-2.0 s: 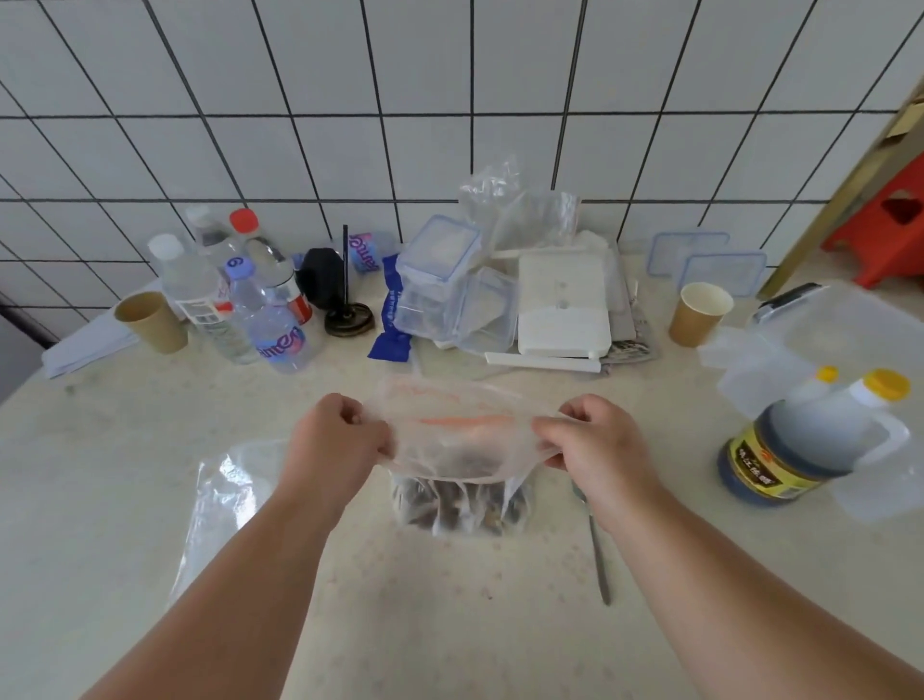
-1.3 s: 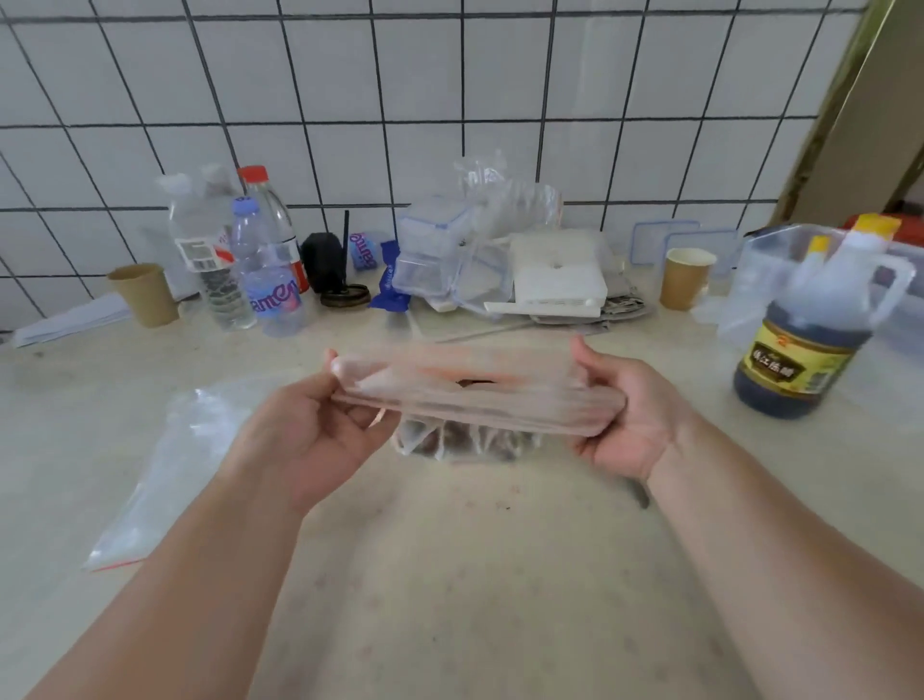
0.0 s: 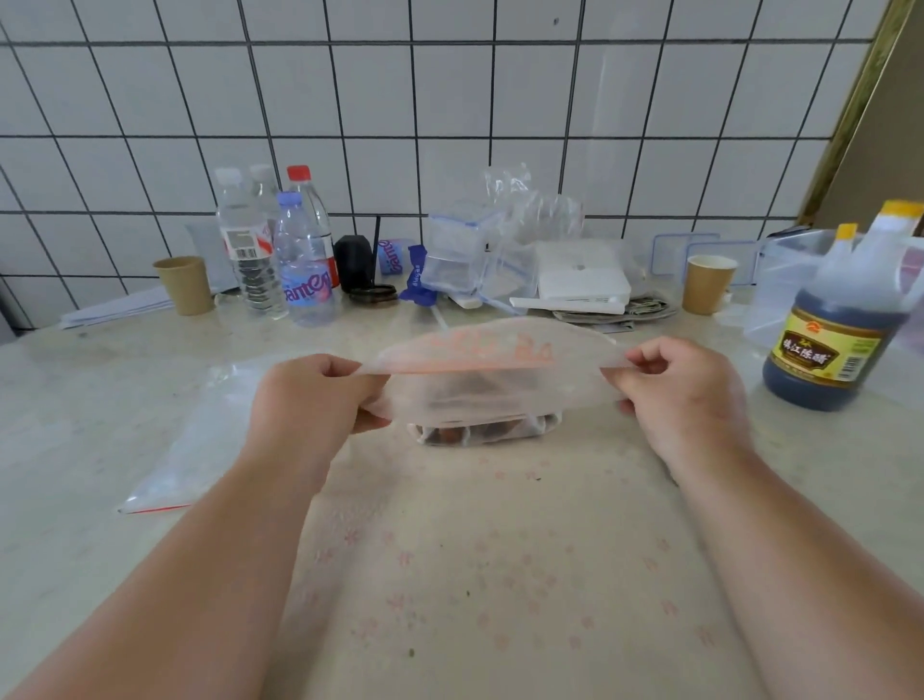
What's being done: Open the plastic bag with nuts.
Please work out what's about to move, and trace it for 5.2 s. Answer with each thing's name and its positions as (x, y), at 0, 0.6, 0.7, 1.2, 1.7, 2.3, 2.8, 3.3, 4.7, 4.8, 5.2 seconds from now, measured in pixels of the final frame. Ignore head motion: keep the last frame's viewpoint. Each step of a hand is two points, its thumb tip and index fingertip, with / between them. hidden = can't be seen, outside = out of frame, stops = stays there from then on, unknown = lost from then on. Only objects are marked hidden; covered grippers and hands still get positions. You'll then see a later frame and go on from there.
large plastic bag of nuts: (487, 390) (495, 396) (498, 394) (495, 403) (492, 404) (500, 404) (501, 413) (503, 415) (503, 428) (502, 435) (506, 447)
left hand: (377, 376)/(373, 379) (391, 376)/(416, 371) (391, 375)/(413, 368) (432, 378)/(403, 367) (369, 384)/(362, 384) (385, 377)/(419, 373) (425, 368)/(411, 375) (398, 386)/(391, 402) (412, 399)/(434, 391) (414, 406)/(422, 400) (442, 403)/(402, 453)
right hand: (603, 364)/(618, 367) (601, 385)/(587, 373) (605, 384)/(588, 369) (588, 372)/(596, 367) (615, 366)/(635, 355) (603, 388)/(594, 377) (572, 382)/(594, 376) (602, 384)/(607, 391) (574, 366)/(572, 399) (576, 371)/(575, 400) (558, 424)/(604, 442)

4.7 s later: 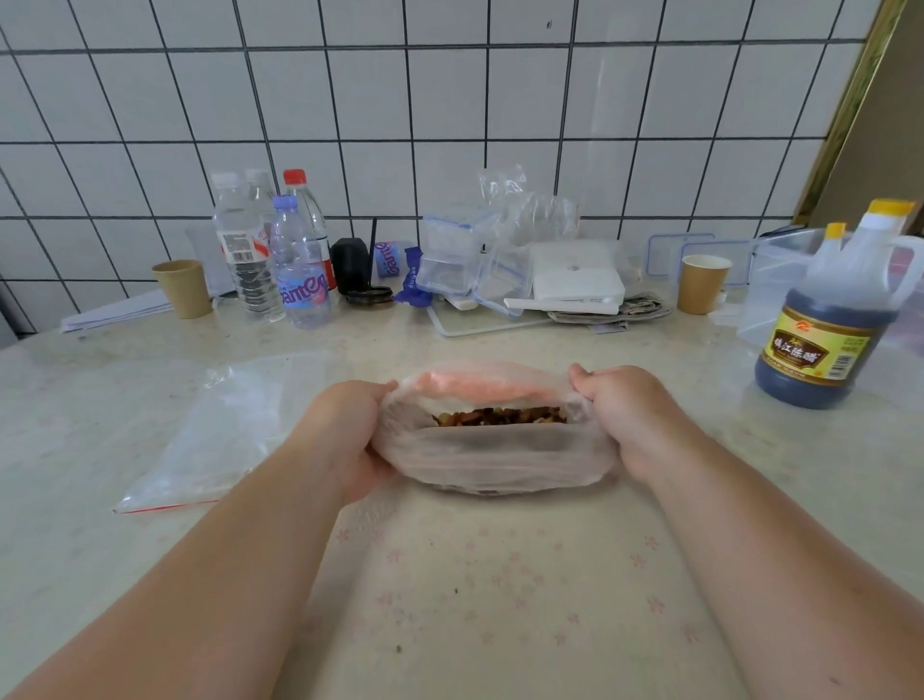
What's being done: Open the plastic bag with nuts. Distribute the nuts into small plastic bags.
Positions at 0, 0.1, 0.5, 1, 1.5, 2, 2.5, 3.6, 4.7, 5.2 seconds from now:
large plastic bag of nuts: (495, 429) (494, 435) (498, 447) (496, 414) (499, 428) (500, 410) (504, 427) (501, 434) (498, 425) (464, 440)
left hand: (405, 401)/(426, 392) (406, 407)/(414, 401) (433, 404)/(394, 454) (405, 421)/(421, 411) (443, 431)/(429, 428) (423, 452)/(439, 422) (403, 398)/(396, 384) (399, 422)/(402, 453) (408, 424)/(411, 413) (342, 399)/(352, 393)
right hand: (565, 367)/(563, 400) (567, 372)/(566, 401) (548, 425)/(594, 441) (586, 429)/(563, 396) (553, 442)/(554, 424) (592, 448)/(565, 402) (588, 404)/(600, 419) (583, 425)/(585, 448) (562, 433)/(574, 391) (459, 402)/(455, 386)

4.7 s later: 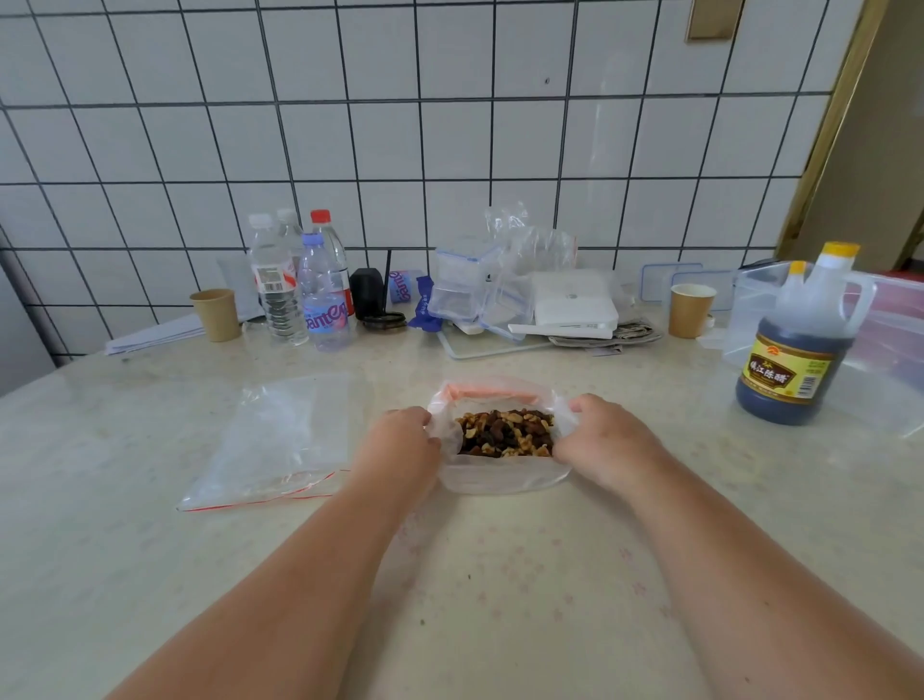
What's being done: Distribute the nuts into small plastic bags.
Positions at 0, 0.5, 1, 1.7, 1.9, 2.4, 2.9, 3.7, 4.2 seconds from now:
large plastic bag of nuts: (504, 436) (487, 447) stops
small clear zip bag with red line: (293, 433) (293, 433) (321, 455) (325, 436) (347, 418) (462, 401) (495, 418) (491, 426) (480, 416)
left hand: (424, 437)/(426, 427) (369, 414)/(377, 409) (263, 479)/(271, 457) (261, 436)/(274, 439) (311, 421)/(305, 407) (403, 391)/(427, 372) (449, 410)/(462, 416) (439, 417)/(446, 424) (432, 400)/(422, 413)
right hand: (559, 445)/(571, 408) (470, 417)/(466, 403) (324, 461)/(327, 455) (323, 451)/(329, 449) (346, 414)/(338, 419) (498, 386)/(503, 398) (531, 417)/(545, 424) (546, 419)/(546, 411) (537, 422)/(530, 423)

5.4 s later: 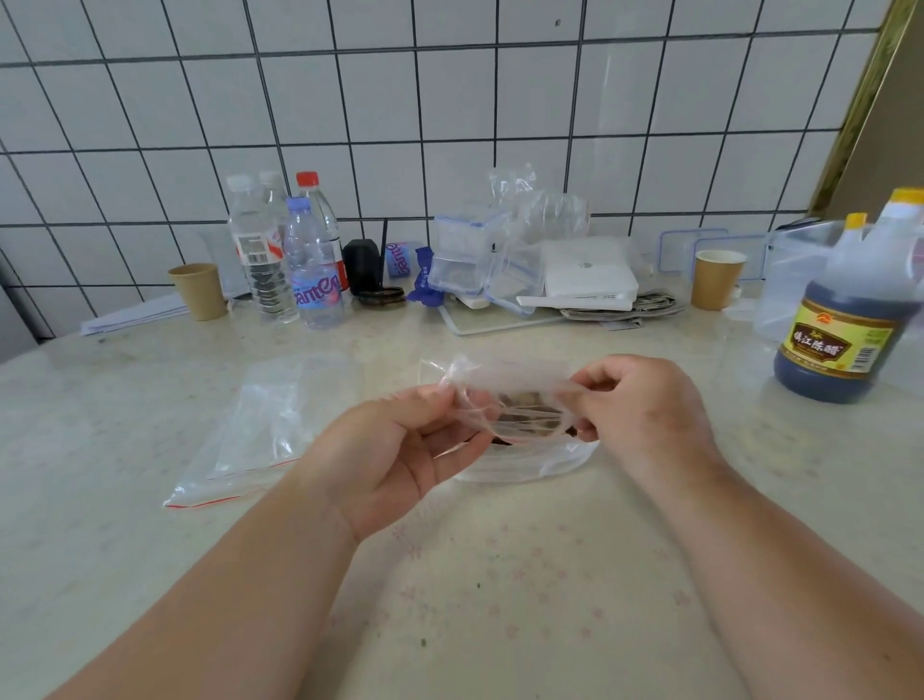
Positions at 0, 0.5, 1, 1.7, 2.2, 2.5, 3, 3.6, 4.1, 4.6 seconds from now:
small clear zip bag with red line: (505, 400) (497, 387) (495, 392) (503, 391) (502, 390) (503, 401) (502, 427) (504, 421) (495, 436) (498, 448)
left hand: (456, 396)/(472, 399) (467, 413)/(462, 396) (439, 398)/(429, 402) (447, 390)/(440, 394) (429, 401)/(424, 413) (433, 410)/(435, 390) (462, 407)/(460, 422) (464, 415)/(454, 412) (436, 422)/(458, 389) (468, 426)/(484, 412)
right hand: (549, 384)/(564, 392) (558, 395)/(545, 389) (563, 385)/(572, 381) (576, 381)/(580, 388) (557, 382)/(575, 392) (575, 384)/(580, 370) (518, 405)/(528, 364) (532, 410)/(530, 366) (515, 398)/(523, 368) (526, 432)/(519, 424)

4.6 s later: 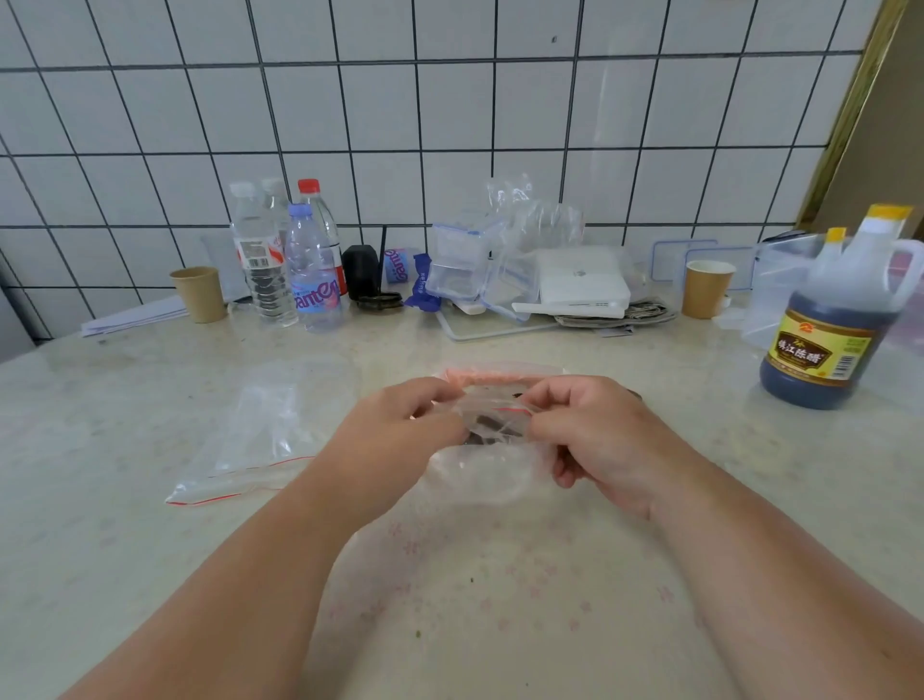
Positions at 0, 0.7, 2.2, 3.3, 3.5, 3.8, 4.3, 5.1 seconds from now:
small clear zip bag with red line: (492, 447) (498, 462) (424, 402) (493, 505) (494, 506) (495, 507) (497, 503) (495, 495)
metal spoon: hidden hidden (560, 378) (588, 375) (597, 377) (574, 388) (574, 403) (563, 391)
left hand: (463, 426)/(479, 413) (458, 424)/(449, 448) (364, 387)/(367, 409) (437, 470)/(432, 488) (444, 469)/(437, 491) (451, 462)/(447, 486) (450, 456)/(451, 483) (449, 449)/(445, 481)
right hand: (519, 432)/(512, 425) (520, 426)/(532, 416) (587, 382)/(579, 392) (612, 348)/(591, 364) (627, 351)/(606, 364) (591, 367)/(573, 381) (595, 389)/(579, 395) (589, 363)/(573, 378)

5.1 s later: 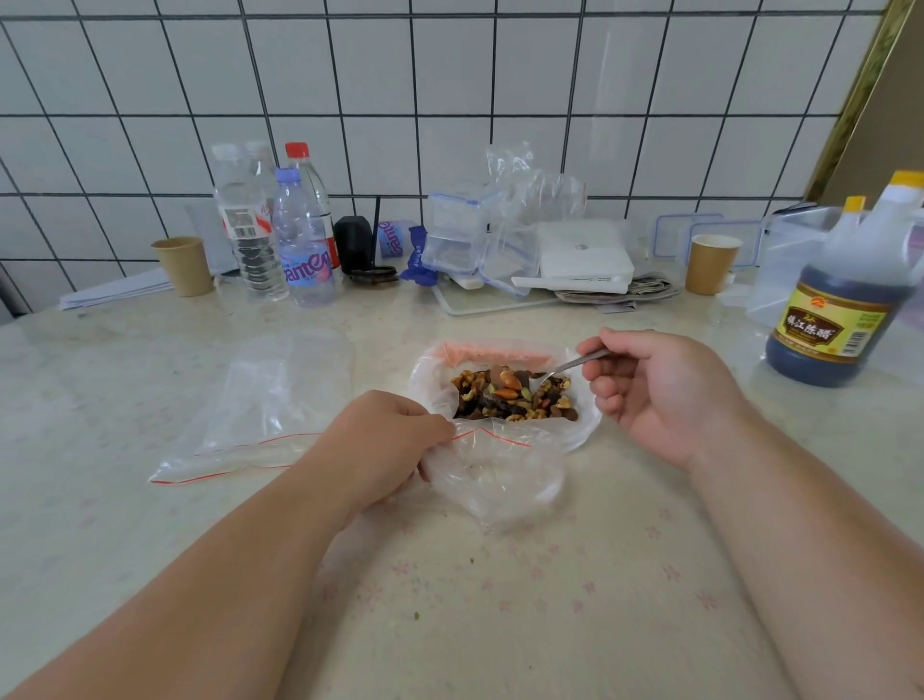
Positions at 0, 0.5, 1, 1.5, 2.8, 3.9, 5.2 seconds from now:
metal spoon: (569, 365) (523, 419) (570, 355) (577, 360) (575, 366) (547, 376) (579, 378)
right hand: (595, 337)/(578, 353) (534, 381)/(524, 406) (608, 311)/(582, 338) (592, 335)/(576, 352) (609, 343)/(590, 357) (585, 331)/(562, 358) (607, 353)/(586, 366)

